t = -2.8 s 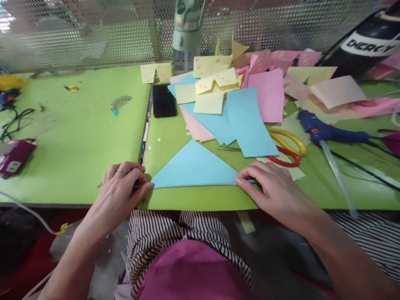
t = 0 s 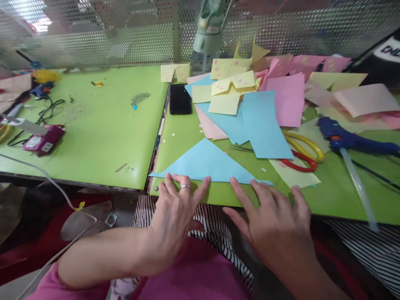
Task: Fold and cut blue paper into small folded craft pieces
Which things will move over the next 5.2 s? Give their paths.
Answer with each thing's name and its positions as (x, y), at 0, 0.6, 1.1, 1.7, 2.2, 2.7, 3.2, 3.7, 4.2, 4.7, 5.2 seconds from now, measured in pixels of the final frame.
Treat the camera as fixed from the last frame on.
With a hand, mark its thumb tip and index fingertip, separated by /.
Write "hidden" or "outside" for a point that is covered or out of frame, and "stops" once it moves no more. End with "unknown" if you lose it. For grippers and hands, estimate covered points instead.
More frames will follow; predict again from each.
left hand: (195, 225)/(208, 175) (174, 186)/(184, 175) (198, 210)/(197, 174) (185, 207)/(168, 170) (245, 232)/(225, 172) (191, 216)/(176, 169) (183, 211)/(185, 175) (188, 215)/(183, 175) (189, 193)/(194, 177) (196, 211)/(191, 178) (195, 210)/(188, 177)
right hand: (227, 203)/(233, 178) (230, 195)/(234, 179) (230, 197)/(234, 179) (231, 197)/(235, 176) (233, 198)/(235, 179) (230, 201)/(239, 177) (175, 218)/(188, 178) (251, 210)/(266, 178) (263, 192)/(257, 186) (247, 200)/(248, 180) (223, 205)/(225, 181)

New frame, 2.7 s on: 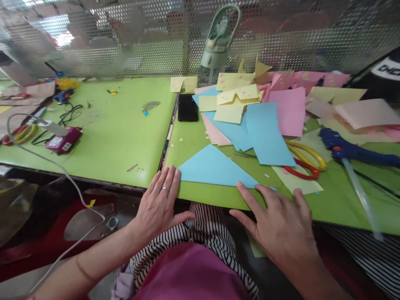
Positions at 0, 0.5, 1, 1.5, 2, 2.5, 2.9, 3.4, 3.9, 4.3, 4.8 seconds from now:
left hand: (196, 217)/(183, 172) (189, 213)/(192, 178) (193, 217)/(190, 178) (195, 195)/(200, 180) (202, 213)/(198, 181) (200, 212)/(195, 180) (178, 201)/(166, 166) (221, 189)/(225, 181) (222, 184)/(218, 184) (231, 200)/(235, 194) (211, 211)/(202, 180)
right hand: (234, 205)/(243, 182) (181, 218)/(194, 180) (255, 214)/(269, 184) (266, 197)/(260, 192) (251, 205)/(252, 185) (227, 208)/(230, 184) (247, 212)/(246, 188) (263, 196)/(258, 193) (259, 192)/(262, 196) (264, 208)/(239, 191) unknown

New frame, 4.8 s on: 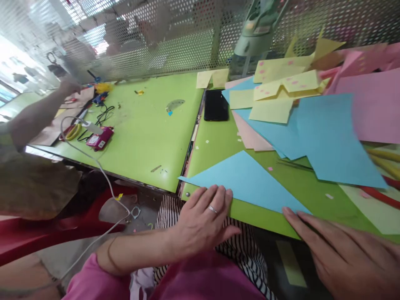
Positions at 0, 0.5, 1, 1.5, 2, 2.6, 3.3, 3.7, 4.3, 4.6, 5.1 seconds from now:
folded light blue paper triangle: (243, 178) (242, 180) (244, 184) (235, 198) (229, 218) (225, 209) (223, 185) (226, 182) (231, 198) (230, 201) (228, 216)
left hand: (242, 232)/(231, 192) (194, 207)/(186, 176) (237, 229)/(234, 194) (231, 227)/(246, 220) (204, 228)/(214, 222) (203, 209)/(213, 205) (207, 181)/(206, 160) (205, 172)/(207, 163) (215, 180)/(208, 172) (212, 185)/(209, 180) (219, 202)/(217, 193)

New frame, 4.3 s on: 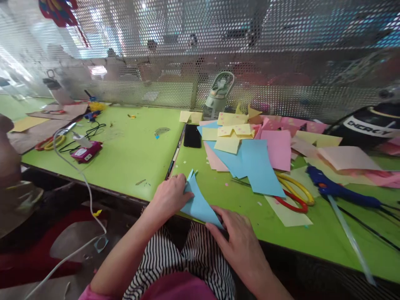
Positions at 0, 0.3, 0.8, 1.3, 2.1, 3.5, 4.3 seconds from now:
folded light blue paper triangle: (199, 204) (198, 206) (196, 219) (203, 172) (203, 177) (200, 184) (185, 174)
left hand: (188, 191)/(184, 185) (186, 195)/(184, 192) (190, 206)/(189, 200) (204, 155)/(201, 157) (198, 157)/(193, 157) (197, 157)/(194, 161) (200, 154)/(197, 160)
right hand: (208, 219)/(210, 207) (208, 223)/(211, 209) (212, 244)/(215, 232) (204, 164)/(208, 173) (205, 165)/(210, 177) (199, 171)/(203, 177) (198, 178)/(200, 150)

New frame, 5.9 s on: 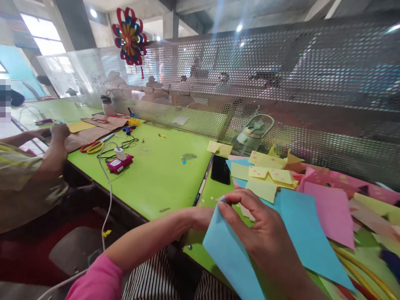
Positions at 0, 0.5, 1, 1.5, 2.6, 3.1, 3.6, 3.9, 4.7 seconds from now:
folded light blue paper triangle: (227, 248) (235, 223) (231, 221) (231, 223) (240, 214) (233, 223) (229, 227) (233, 216) (226, 214)
left hand: (241, 219)/(234, 215) (236, 209)/(236, 204) (233, 196)/(227, 198) (223, 186)/(227, 194) (237, 211)/(229, 216) (234, 204)/(231, 208) (223, 186)/(225, 192) (229, 194)/(227, 192) (224, 189)/(221, 195)
right hand: (222, 201)/(222, 205) (229, 219)/(238, 204) (237, 227)/(245, 240) (238, 228)/(247, 244) (242, 219)/(252, 236) (238, 224)/(250, 242) (233, 230)/(253, 245) (237, 224)/(253, 241) (240, 226)/(249, 242)

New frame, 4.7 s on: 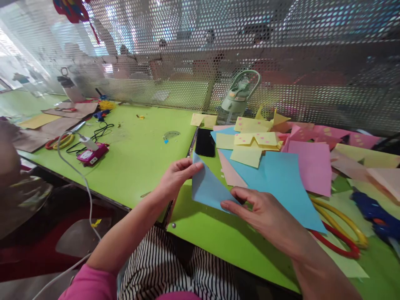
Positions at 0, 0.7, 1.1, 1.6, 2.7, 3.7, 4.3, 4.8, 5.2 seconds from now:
folded light blue paper triangle: (208, 187) (218, 180) (209, 189) (223, 173) (222, 178) (233, 178) (217, 225) (215, 224) (223, 218)
left hand: (203, 162)/(201, 169) (212, 177)/(211, 179) (205, 163)/(202, 169) (194, 153)/(209, 195) (224, 196)/(228, 207) (229, 210)/(227, 214) (237, 190)/(232, 186) (231, 185)/(227, 186) (227, 194)/(220, 198)
right hand: (222, 197)/(232, 210) (226, 193)/(238, 206) (221, 200)/(237, 211) (249, 178)/(244, 176) (240, 172)/(241, 188) (265, 165)/(261, 183) (219, 196)/(227, 213) (217, 194)/(230, 210) (227, 187)/(244, 204)

